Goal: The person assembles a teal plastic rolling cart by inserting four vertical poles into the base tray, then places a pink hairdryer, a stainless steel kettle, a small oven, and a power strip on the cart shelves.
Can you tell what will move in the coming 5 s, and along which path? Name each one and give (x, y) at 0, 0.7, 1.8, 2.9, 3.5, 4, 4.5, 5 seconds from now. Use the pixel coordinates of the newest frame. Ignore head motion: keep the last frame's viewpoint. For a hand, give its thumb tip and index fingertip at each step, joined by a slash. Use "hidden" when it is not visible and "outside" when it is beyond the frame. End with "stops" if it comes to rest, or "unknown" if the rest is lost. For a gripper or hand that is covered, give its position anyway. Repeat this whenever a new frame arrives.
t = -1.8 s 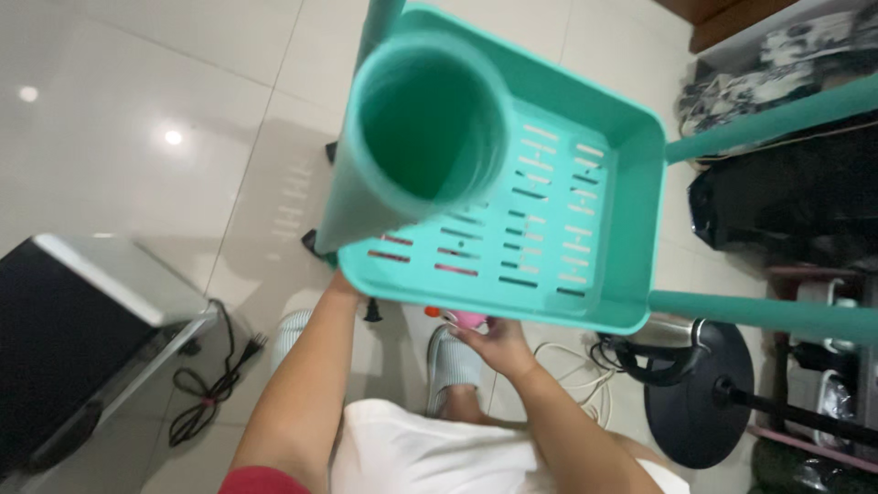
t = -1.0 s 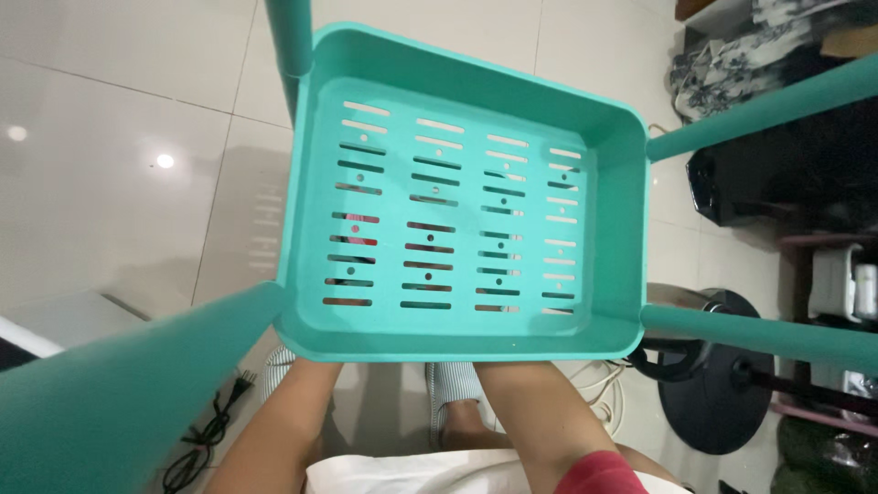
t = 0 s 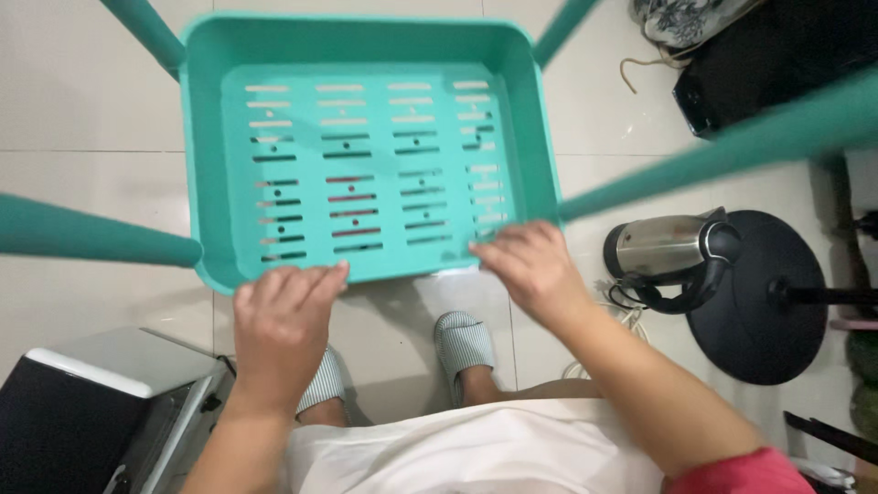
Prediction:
teal plastic rolling cart: (373, 162) (387, 161) (388, 172) stops
stainless steel kettle: (672, 257) (672, 257) (653, 262) (540, 283) (524, 280) (502, 300) (439, 305) (395, 285)
left hand: (338, 286)/(343, 267) (337, 266)/(347, 253) (559, 347)/(557, 310) (531, 344)/(514, 320) (526, 346)/(510, 329) (500, 375)/(493, 368) (425, 410)/(418, 396) (399, 385)/(392, 363)
right hand: (487, 263)/(473, 244) (534, 269)/(544, 234) (622, 306)/(631, 305) (526, 340)/(520, 326) (546, 317)/(511, 315) (538, 338)/(527, 332) (503, 320)/(504, 298) (476, 277)/(484, 249)

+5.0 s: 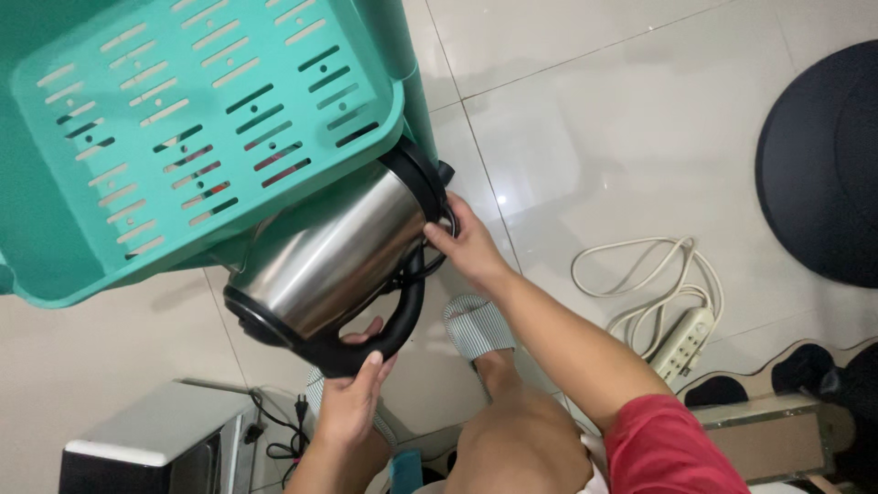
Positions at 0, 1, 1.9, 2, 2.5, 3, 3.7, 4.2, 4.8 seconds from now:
stainless steel kettle: (336, 261) (335, 242) (354, 236) (353, 235) (340, 222) (349, 232) hidden hidden hidden
left hand: (376, 358)/(364, 338) (381, 295)/(371, 286) (351, 238)/(330, 229) (352, 225)/(333, 215) (355, 225)/(330, 208) (353, 273)/(318, 237) (344, 234)/(330, 218) (352, 230)/(340, 212) (347, 229)/(335, 210)
right hand: (427, 228)/(434, 194) (408, 166)/(399, 168) (382, 183)/(382, 184) (384, 184)/(383, 186) (389, 236)/(398, 204) (376, 192)/(370, 177) (368, 196)/(364, 177) (392, 181)/(389, 158) (392, 194)/(385, 166)

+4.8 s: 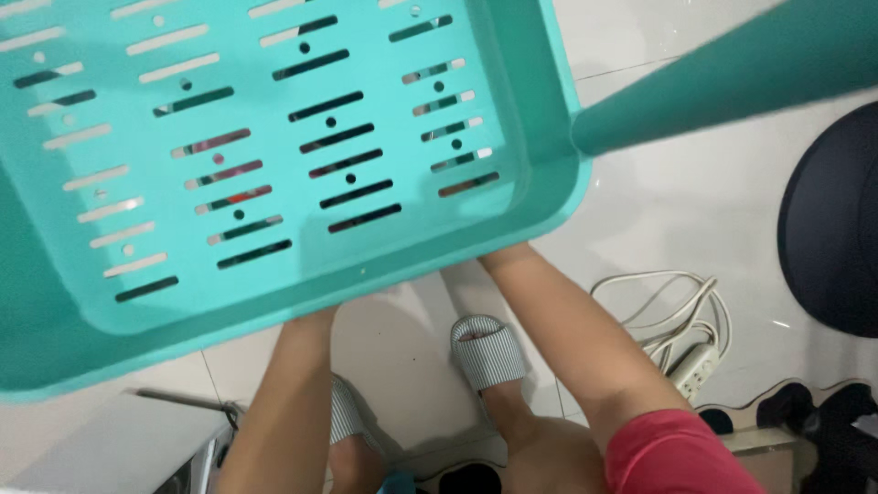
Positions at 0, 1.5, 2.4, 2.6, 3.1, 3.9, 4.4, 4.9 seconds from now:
small black and white toaster oven: (123, 453) (123, 453) (123, 453) (123, 453) (123, 453) (138, 469) (100, 483) outside
left hand: (350, 228)/(339, 202) outside (224, 484)/(228, 473) (215, 483)/(208, 475) outside outside outside outside
right hand: (417, 199)/(414, 164) outside/(55, 467) (127, 464)/(142, 424) (118, 476)/(138, 430) (87, 451)/(105, 384) outside/(21, 443) outside unknown

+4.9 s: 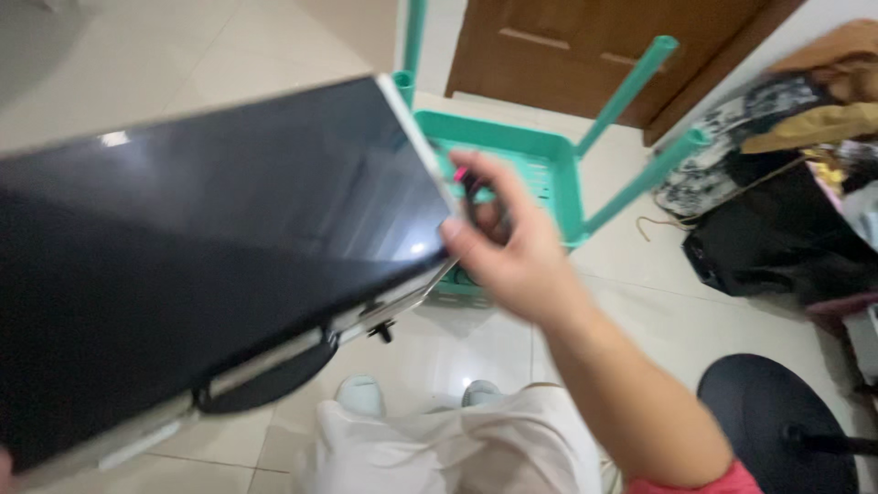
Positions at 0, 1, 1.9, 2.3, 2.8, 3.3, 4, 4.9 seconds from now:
small black and white toaster oven: (219, 281) (543, 132) (553, 111) (546, 118) (542, 99) (540, 102) (529, 130) (528, 125)
left hand: (169, 398)/(132, 358) (467, 110)/(431, 55) (453, 90)/(428, 54) (452, 91)/(417, 66) (435, 102)/(418, 72) (443, 102)/(421, 75) (473, 154)/(423, 112) (504, 209)/(494, 165)
right hand: (448, 233)/(458, 164) (717, 127)/(732, 85) (699, 137)/(719, 98) (683, 144)/(701, 112) (683, 136)/(703, 111) (679, 129)/(698, 108) (669, 135)/(684, 114) (616, 134)/(669, 102)

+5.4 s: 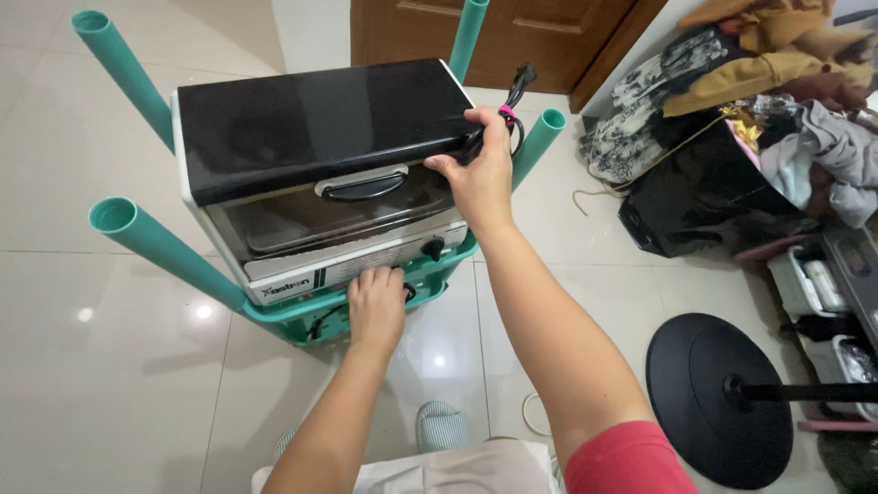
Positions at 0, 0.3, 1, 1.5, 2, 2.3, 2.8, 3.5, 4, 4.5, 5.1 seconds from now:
teal plastic rolling cart: (336, 299) (336, 299) (336, 299) (336, 299) (336, 299) (336, 299) (336, 299) (336, 299) (336, 299) (348, 284) (351, 301)
left hand: (407, 292)/(401, 276) (405, 293)/(391, 272) (333, 311)/(299, 287) (338, 320)/(316, 314) (340, 303)/(330, 289) (394, 270)/(385, 242) (385, 260)/(402, 239) (420, 272)/(406, 228) (406, 260)/(411, 255) (409, 286)/(402, 272) (409, 318)/(406, 306)
right hand: (429, 161)/(472, 113) (424, 172)/(467, 127) (428, 184)/(464, 147) (425, 161)/(452, 125) (417, 229)/(442, 207) (380, 318)/(372, 289) (447, 263)/(444, 231) (455, 239)/(440, 232) (439, 247)/(435, 234) (434, 272)/(435, 260) (441, 309)/(445, 300)

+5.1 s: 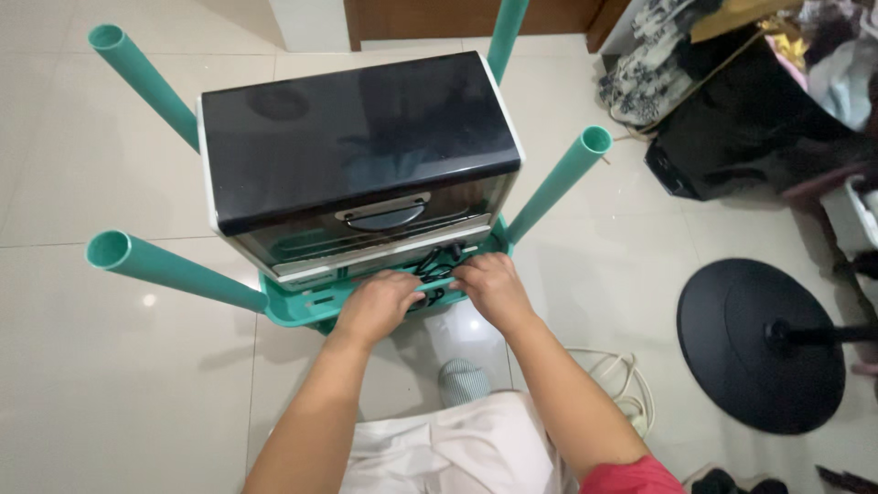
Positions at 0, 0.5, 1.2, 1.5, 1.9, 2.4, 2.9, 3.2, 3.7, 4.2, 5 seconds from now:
teal plastic rolling cart: (357, 285) (450, 316) (309, 261) stops
cream power strip with cord: (628, 405) (628, 405) (614, 443) (622, 450) (621, 442) (715, 432) outside hidden (355, 403) (350, 381) (317, 393)
left hand: (421, 296)/(418, 284) (428, 330)/(426, 300) (496, 368)/(512, 354) (479, 361)/(491, 345) (498, 363)/(514, 346) (517, 409)/(533, 347) outside/(644, 479) outside/(239, 310) (288, 406)/(314, 366) (281, 416)/(276, 361) (349, 429)/(312, 318)
right hand: (454, 285)/(457, 276) (583, 334)/(586, 322) (585, 450)/(618, 465) (593, 447)/(638, 469) (595, 448)/(622, 460) (679, 446)/(729, 440) outside (501, 485)/(621, 355) (371, 416)/(420, 309) (368, 389)/(392, 325) (327, 430)/(355, 317)

